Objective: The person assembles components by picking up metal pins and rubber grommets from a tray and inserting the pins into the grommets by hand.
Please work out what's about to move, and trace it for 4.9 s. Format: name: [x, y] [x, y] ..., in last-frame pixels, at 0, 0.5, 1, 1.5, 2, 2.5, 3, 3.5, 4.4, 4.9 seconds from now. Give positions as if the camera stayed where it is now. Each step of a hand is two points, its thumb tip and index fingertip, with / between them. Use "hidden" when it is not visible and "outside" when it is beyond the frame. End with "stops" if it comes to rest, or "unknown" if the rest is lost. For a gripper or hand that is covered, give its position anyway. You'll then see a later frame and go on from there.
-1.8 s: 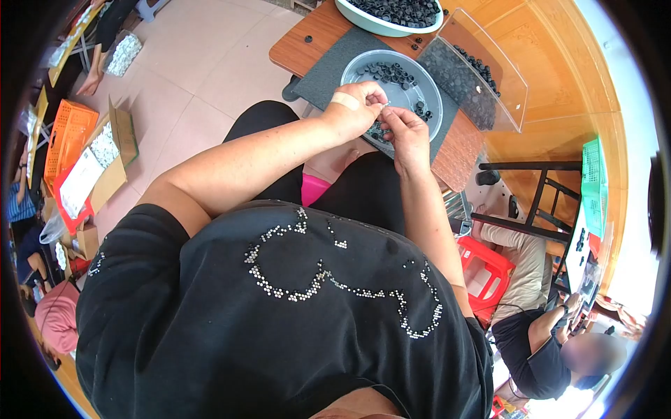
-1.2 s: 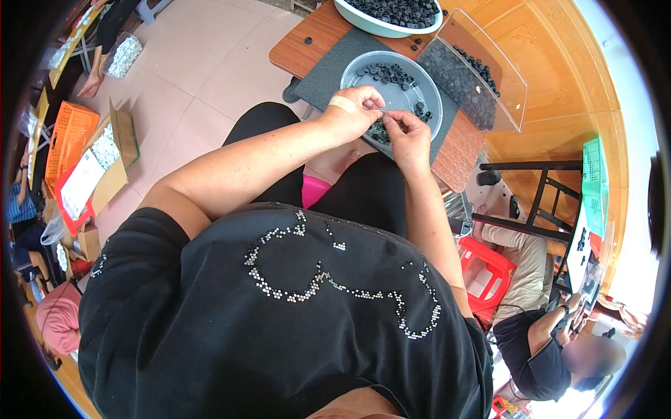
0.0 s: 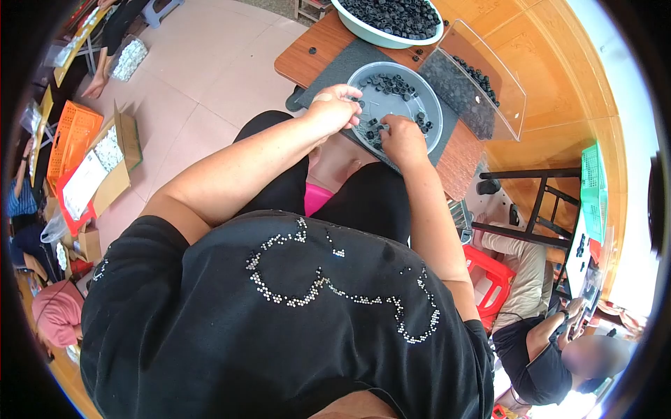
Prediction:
black rubber grommet: [385, 127] [391, 115] [394, 115] [397, 114] [404, 123] [399, 123] [397, 125] [363, 113] [390, 110] [385, 109]
thin metal pin: [360, 101] hidden hidden hidden [406, 128] [403, 129] [398, 129] hidden hidden hidden
black rubber grommet: hidden hidden hidden hidden hidden hidden hidden [377, 134] [393, 116] [387, 115]
left hand: [357, 105]/[360, 96] [383, 116]/[384, 117] [388, 111]/[390, 111] [390, 112]/[399, 113] [397, 123]/[402, 119] [394, 124]/[400, 119] [392, 122]/[398, 121] [356, 114]/[365, 112] [385, 111]/[389, 108] [379, 107]/[386, 107]
right hand: [385, 131]/[386, 125] [391, 122]/[394, 114] [412, 126]/[413, 127] [415, 127]/[420, 115] [410, 131]/[416, 117] [410, 128]/[414, 117] [402, 131]/[403, 125] [381, 139]/[380, 130] [389, 123]/[394, 112] [401, 119]/[413, 104]

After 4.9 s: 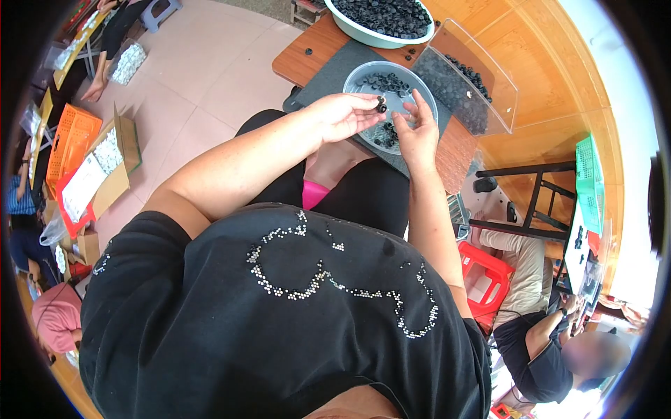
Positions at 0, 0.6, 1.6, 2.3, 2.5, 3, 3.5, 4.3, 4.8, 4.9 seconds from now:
black rubber grommet: [380, 102] [391, 125] [388, 119] [391, 115] [391, 117] [392, 117] [391, 118] [376, 126] hidden hidden
black rubber grommet: [382, 108] [392, 126] [391, 122] [393, 121] [395, 121] [395, 122] [393, 122] [378, 127] hidden hidden
left hand: [374, 100]/[380, 101] [384, 113]/[392, 116] [377, 116]/[389, 111] [377, 113]/[390, 108] [379, 114]/[391, 109] [384, 118]/[396, 111] [385, 123]/[396, 115] [372, 129]/[386, 115] [345, 141]/[355, 135] [341, 138]/[352, 133]
right hand: [395, 112]/[406, 97] [407, 111]/[411, 106] [395, 128]/[401, 120] [393, 130]/[403, 125] [395, 130]/[404, 126] [395, 132]/[404, 128] [392, 129]/[400, 122] [375, 132]/[372, 124] [461, 78]/[460, 77] [434, 92]/[437, 90]

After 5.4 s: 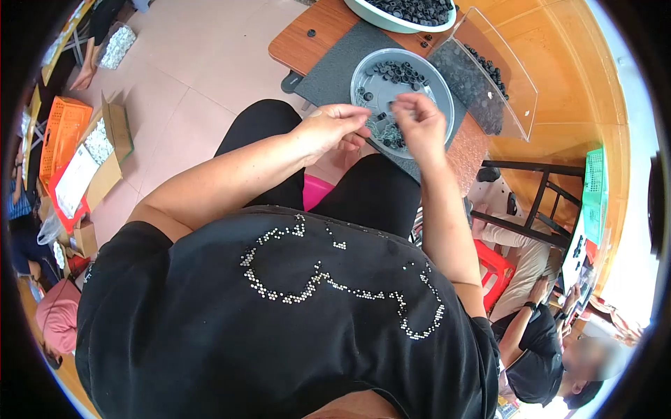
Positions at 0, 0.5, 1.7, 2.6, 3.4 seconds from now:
black rubber grommet: hidden [389, 141] [404, 120] [393, 111] [383, 118]
thin metal pin: hidden [354, 112] [406, 117] [411, 118] [406, 107]
left hand: [363, 119]/[370, 117] [349, 109]/[354, 115] [395, 115]/[397, 117] [390, 106]/[396, 105] [377, 110]/[381, 109]
right hand: [394, 109]/[397, 99] [395, 138]/[397, 136] [410, 123]/[414, 108] [413, 126]/[412, 116] [414, 113]/[411, 107]

